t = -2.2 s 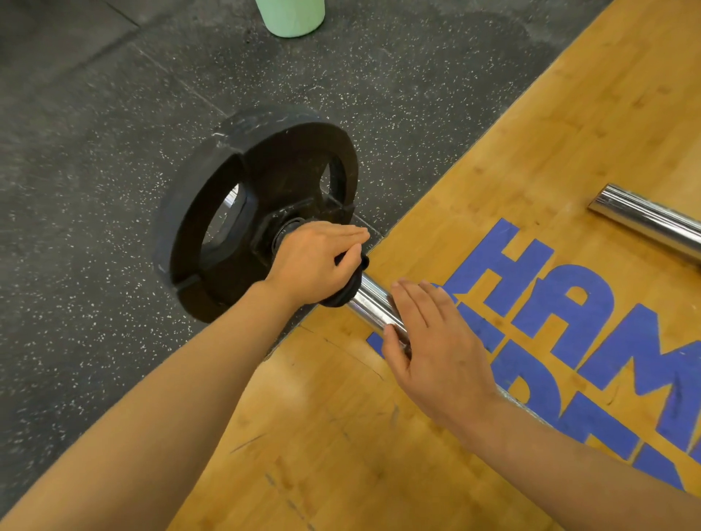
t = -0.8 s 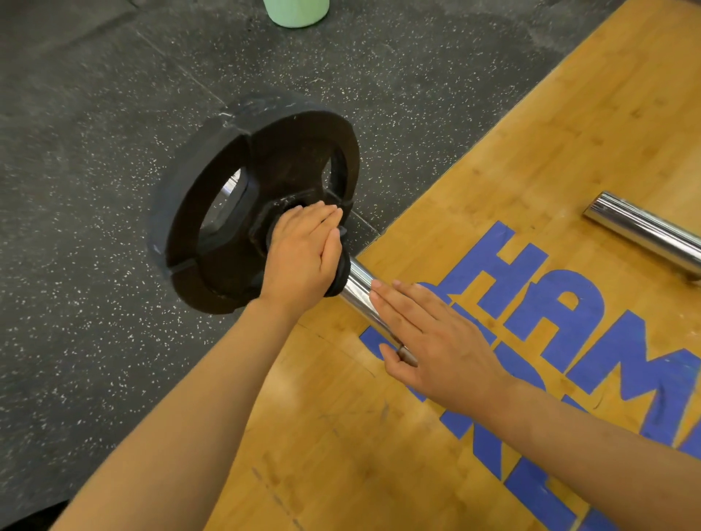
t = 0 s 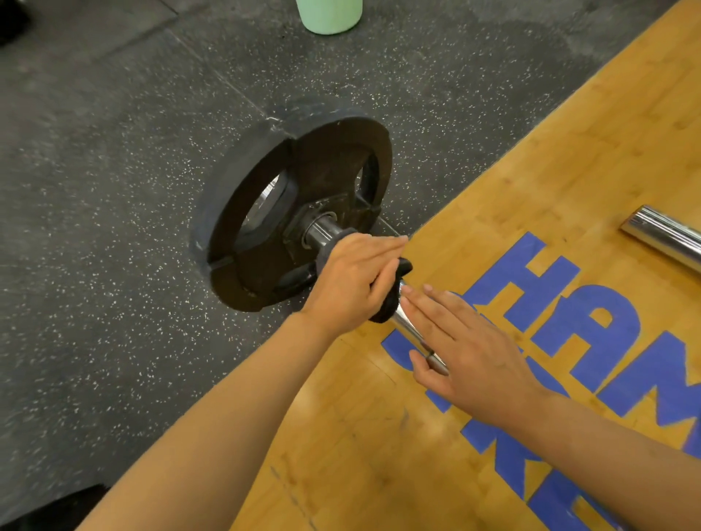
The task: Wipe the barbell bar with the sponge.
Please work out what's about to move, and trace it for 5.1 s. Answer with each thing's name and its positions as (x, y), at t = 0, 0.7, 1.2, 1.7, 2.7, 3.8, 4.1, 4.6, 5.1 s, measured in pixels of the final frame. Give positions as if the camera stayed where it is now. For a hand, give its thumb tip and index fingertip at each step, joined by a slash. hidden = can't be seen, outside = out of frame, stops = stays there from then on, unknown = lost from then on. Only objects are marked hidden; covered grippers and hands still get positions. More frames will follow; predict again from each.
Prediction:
dark gray cleaning cloth: (367, 276) (365, 274) (358, 267) (372, 282) (364, 289) hidden hidden hidden outside
left hand: (395, 260)/(404, 250) (392, 254)/(396, 239) (382, 246)/(386, 237) (393, 259)/(397, 242) (394, 264)/(390, 272) unknown
right hand: (413, 342)/(407, 296) (414, 342)/(410, 295) (413, 343)/(428, 288) (411, 351)/(436, 291) (405, 355)/(429, 297) unknown

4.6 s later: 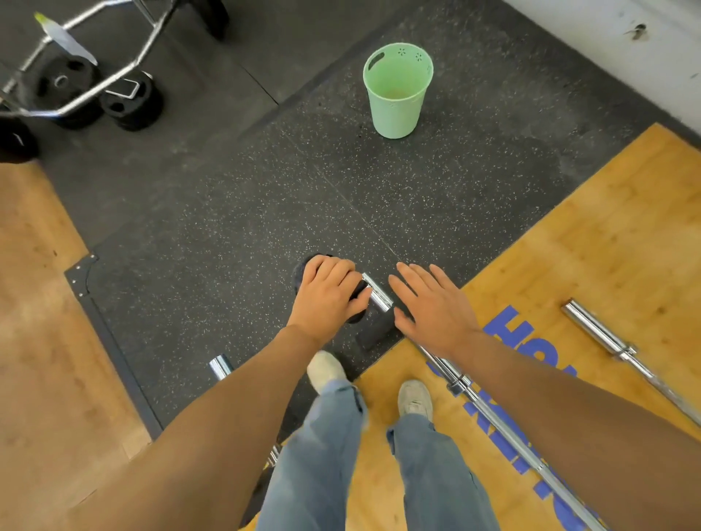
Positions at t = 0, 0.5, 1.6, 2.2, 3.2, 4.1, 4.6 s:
dark gray cleaning cloth: (329, 286) (315, 238) (371, 288) (372, 287) (368, 287) (371, 293) (373, 296)
left hand: (367, 280)/(353, 276) (339, 238)/(334, 236) (388, 302)/(390, 296) (384, 301)/(394, 289) (377, 299)/(388, 285) (380, 303)/(392, 291) (380, 310)/(396, 297)
right hand: (403, 312)/(401, 277) (365, 280)/(378, 261) (383, 305)/(401, 293) (382, 306)/(398, 294) stops

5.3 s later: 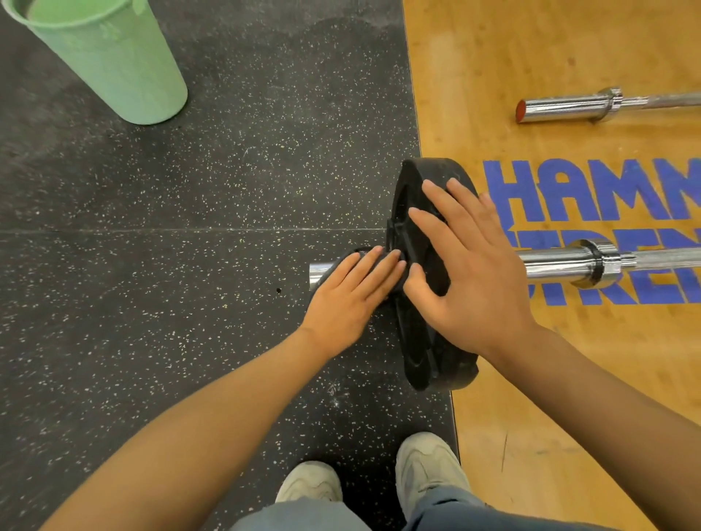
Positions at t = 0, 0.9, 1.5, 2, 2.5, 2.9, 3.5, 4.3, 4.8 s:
dark gray cleaning cloth: (353, 278) (360, 279) (360, 276) (357, 275) (354, 278) (352, 280) (353, 280) (356, 279) (307, 283)
left hand: (368, 296)/(398, 258) (399, 265)/(390, 242) (395, 269)/(379, 247) (391, 262)/(376, 243) (392, 261)/(374, 246) (391, 276)/(376, 246) (391, 277)/(377, 248) (399, 270)/(391, 245) (337, 281)/(330, 249)

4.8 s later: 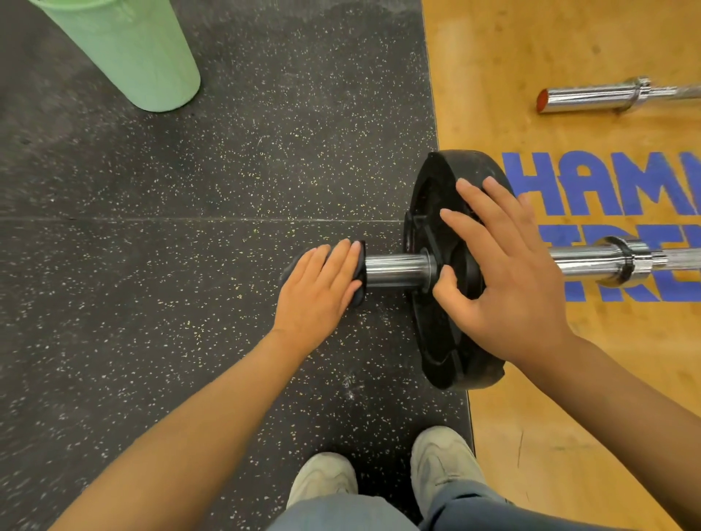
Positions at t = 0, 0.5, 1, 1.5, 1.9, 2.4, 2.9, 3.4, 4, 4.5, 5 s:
dark gray cleaning cloth: (326, 275) (315, 270) (314, 237) hidden hidden hidden hidden hidden hidden outside outside
left hand: (357, 273)/(350, 240) (344, 268)/(338, 236) (355, 229)/(344, 212) unknown

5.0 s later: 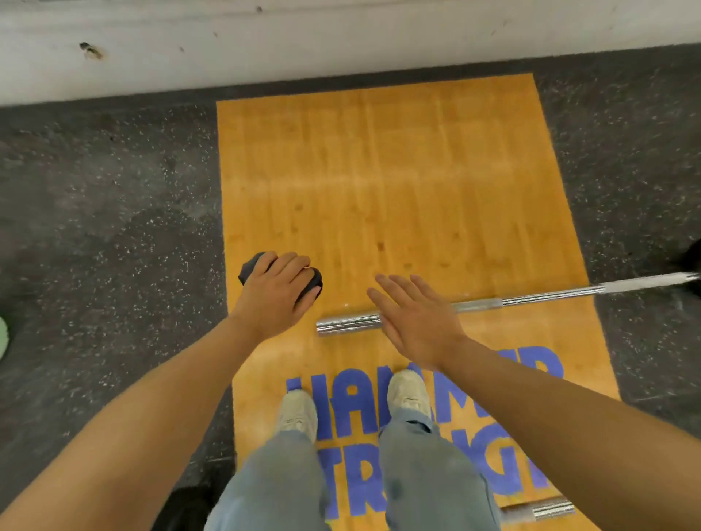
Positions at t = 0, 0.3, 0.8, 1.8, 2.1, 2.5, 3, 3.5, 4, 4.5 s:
dark gray cleaning cloth: (280, 276) (311, 315) (321, 326) (321, 327) (335, 324) (340, 326) (340, 328) (356, 324) (361, 324) (366, 323)
left hand: (315, 282)/(305, 272) (335, 317)/(328, 309) (335, 323)/(331, 314) (338, 327)/(332, 309) (352, 326)/(347, 307) (356, 327)/(350, 308) (323, 332)/(316, 314) stops
right hand: (383, 315)/(377, 295) (376, 321)/(369, 304) (359, 323)/(352, 308) (370, 318)/(366, 303) (370, 317)/(367, 303) (372, 318)/(368, 303) (330, 332)/(327, 313) (343, 330)/(343, 310) (349, 329)/(342, 308) (354, 329)/(349, 306)

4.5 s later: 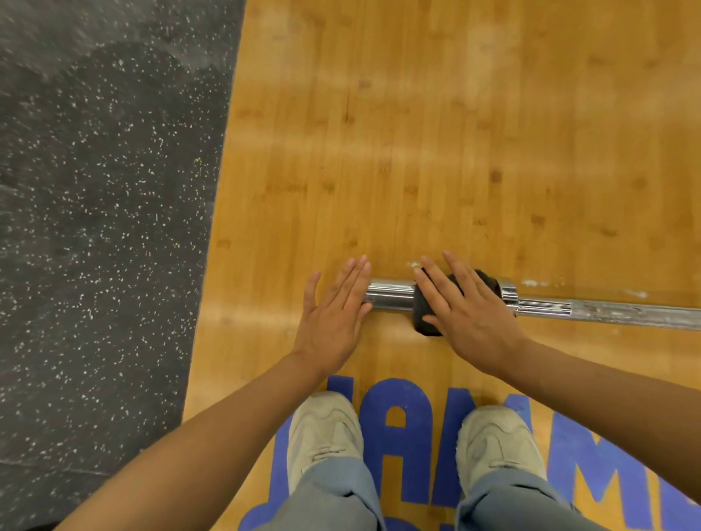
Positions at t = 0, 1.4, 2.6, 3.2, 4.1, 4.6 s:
dark gray cleaning cloth: (452, 302) (438, 301) (457, 301) (458, 300) (498, 296) (498, 296)
left hand: (363, 298)/(362, 264) (364, 298)/(366, 262) (376, 303)/(373, 265) (399, 300)/(395, 267) (432, 300)/(419, 270) (435, 302)/(421, 270)
right hand: (426, 307)/(424, 265) (427, 311)/(420, 269) (430, 308)/(435, 266) (432, 307)/(434, 267) (471, 290)/(480, 265) (476, 284)/(485, 257)

